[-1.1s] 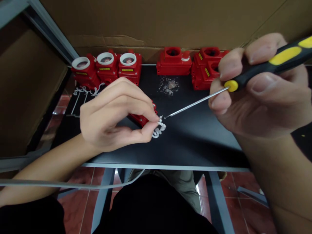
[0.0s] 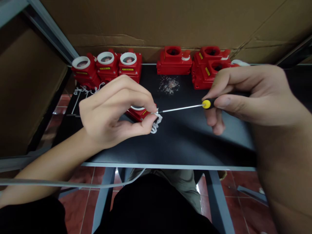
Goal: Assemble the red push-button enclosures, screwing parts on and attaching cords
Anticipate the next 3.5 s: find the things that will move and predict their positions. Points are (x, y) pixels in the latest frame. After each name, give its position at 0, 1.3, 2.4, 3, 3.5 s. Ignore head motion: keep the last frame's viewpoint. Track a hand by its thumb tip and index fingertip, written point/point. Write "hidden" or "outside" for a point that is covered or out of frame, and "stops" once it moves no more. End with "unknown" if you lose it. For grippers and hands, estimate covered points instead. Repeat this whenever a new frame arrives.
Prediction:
black and yellow screwdriver: (211, 103) (206, 109) (204, 115) (200, 117) (193, 116)
short white cord with screw: (156, 122) (167, 124) (166, 127) (164, 127) (160, 127)
left hand: (156, 114)/(156, 111) (139, 123)/(145, 104) (145, 125)/(151, 95) (151, 123)/(152, 98) (145, 119)/(149, 99)
right hand: (204, 103)/(213, 107) (203, 111)/(204, 110) (203, 120)/(205, 116) (196, 123)/(201, 117) (189, 126)/(190, 117)

